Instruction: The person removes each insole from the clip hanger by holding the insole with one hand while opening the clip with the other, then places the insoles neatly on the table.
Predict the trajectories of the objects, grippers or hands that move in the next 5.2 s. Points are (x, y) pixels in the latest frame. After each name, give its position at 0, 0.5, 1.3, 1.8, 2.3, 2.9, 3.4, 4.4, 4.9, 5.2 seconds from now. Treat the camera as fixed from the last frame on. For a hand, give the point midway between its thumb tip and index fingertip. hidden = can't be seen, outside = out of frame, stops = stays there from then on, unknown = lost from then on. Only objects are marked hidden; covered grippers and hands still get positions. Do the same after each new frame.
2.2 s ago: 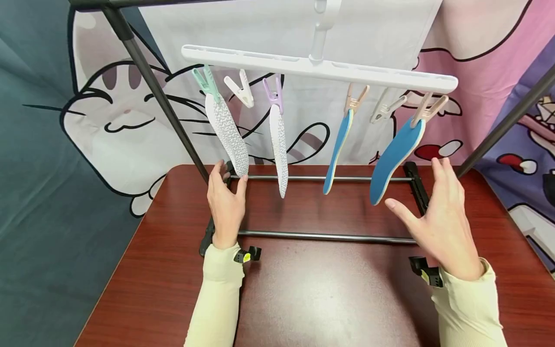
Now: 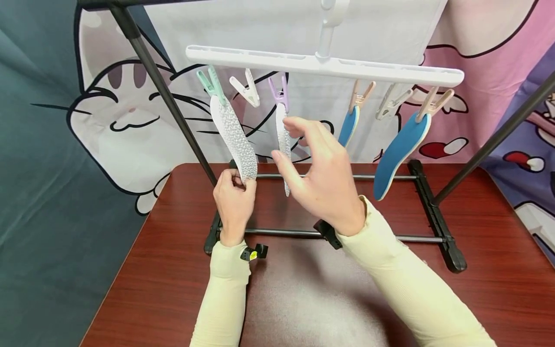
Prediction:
black and white insole: (234, 138) (236, 140) (241, 154) (243, 153) hidden hidden hidden hidden hidden hidden
mint green clip: (212, 84) (212, 84) (212, 84) (212, 84) (205, 95) (208, 95) (207, 96) (210, 95) (214, 95) (214, 100)
left hand: (242, 179) (248, 179) (250, 184) (254, 184) (259, 183) (263, 184) stops
right hand: (279, 135) (254, 113) (220, 101) (207, 100) (204, 95) (204, 90) (206, 89) (210, 89) (217, 91) (219, 94)

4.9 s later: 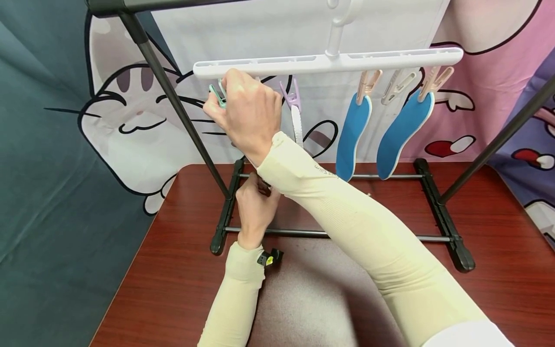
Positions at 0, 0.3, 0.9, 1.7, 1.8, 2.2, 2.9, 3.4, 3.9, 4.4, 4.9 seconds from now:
black and white insole: hidden hidden (253, 160) (250, 158) (248, 159) (245, 162) (242, 166) (244, 170) (248, 178) (260, 202) (267, 219)
white clip hanger: (330, 63) (331, 63) (331, 63) (332, 62) (333, 62) (337, 63) (343, 66) stops
left hand: (268, 186) (268, 188) (268, 189) (267, 194) (265, 194) (261, 201) (254, 206) (250, 211) (242, 218) (237, 230) (235, 240)

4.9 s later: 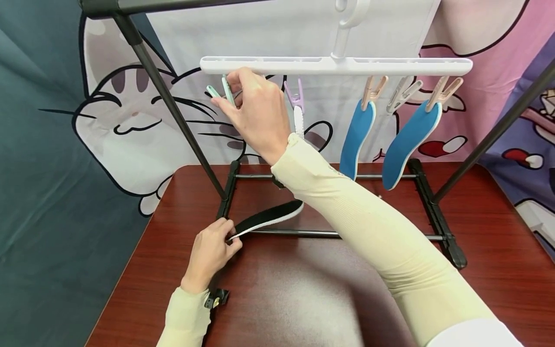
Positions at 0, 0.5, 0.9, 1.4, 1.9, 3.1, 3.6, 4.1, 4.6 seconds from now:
black and white insole: (263, 219) (274, 237) (277, 243) (277, 250) (275, 251) (277, 251) (283, 250) stops
white clip hanger: (336, 66) (340, 66) (341, 65) (341, 66) (341, 66) (336, 67) (323, 68) stops
left hand: (231, 240) (231, 250) (234, 256) (236, 259) (239, 262) (247, 264) (255, 254) (259, 230) (260, 208)
right hand: (218, 91) (221, 94) (222, 97) (223, 98) (224, 100) (222, 97) (222, 103) (228, 98) (249, 92)

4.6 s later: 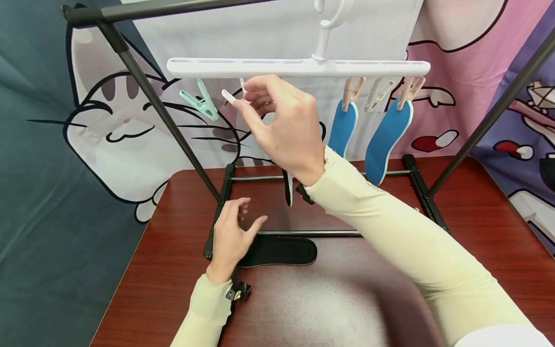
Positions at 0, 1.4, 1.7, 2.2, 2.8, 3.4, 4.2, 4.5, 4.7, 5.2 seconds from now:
black and white insole: (289, 186) (289, 186) (289, 186) (289, 186) (284, 155) (287, 156) stops
left hand: (256, 210) (280, 187) (287, 186) (292, 182) (290, 184) (291, 187) (290, 188) (290, 188) (290, 189) (290, 193)
right hand: (238, 94) (276, 90) (274, 90) (271, 91) (270, 88) (269, 93) (273, 92) stops

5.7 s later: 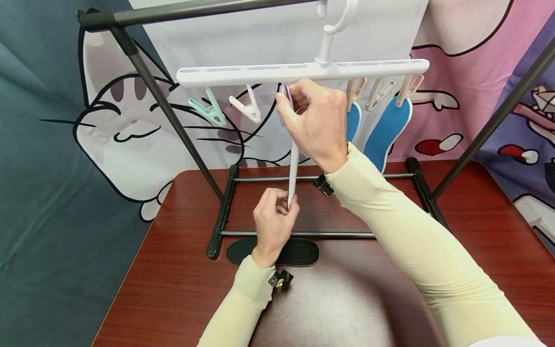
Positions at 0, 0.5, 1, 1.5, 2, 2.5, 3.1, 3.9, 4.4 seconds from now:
black and white insole: (294, 166) (291, 171) (289, 183) (286, 194) (282, 209) (279, 228) (278, 250) (277, 273) (274, 278)
white clip hanger: (314, 70) (313, 71) (316, 71) (321, 72) (321, 70) (323, 70) stops
left hand: (291, 198) (282, 203) (273, 210) (267, 217) (259, 229) (255, 243) (254, 263) (252, 281) (256, 291)

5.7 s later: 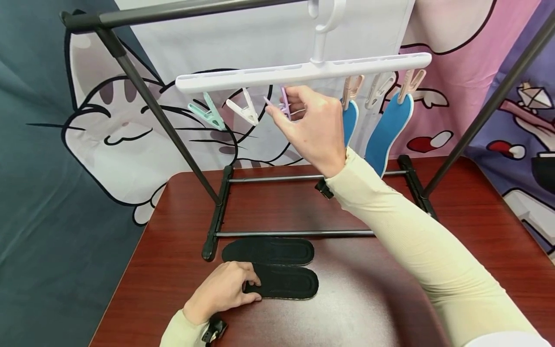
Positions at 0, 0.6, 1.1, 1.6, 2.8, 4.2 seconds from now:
blue insole: (349, 124) (349, 124) (349, 124) (349, 124) (349, 124) (335, 142)
purple clip: (280, 104) (267, 101) stops
white clip hanger: (311, 71) (302, 70) (302, 70) (302, 70) (302, 70) (296, 70)
left hand: (259, 296) (266, 287) (273, 261) (272, 217) (314, 178) (335, 170)
right hand: (272, 101) (274, 101) (294, 100) (329, 94) (345, 92) (341, 89)

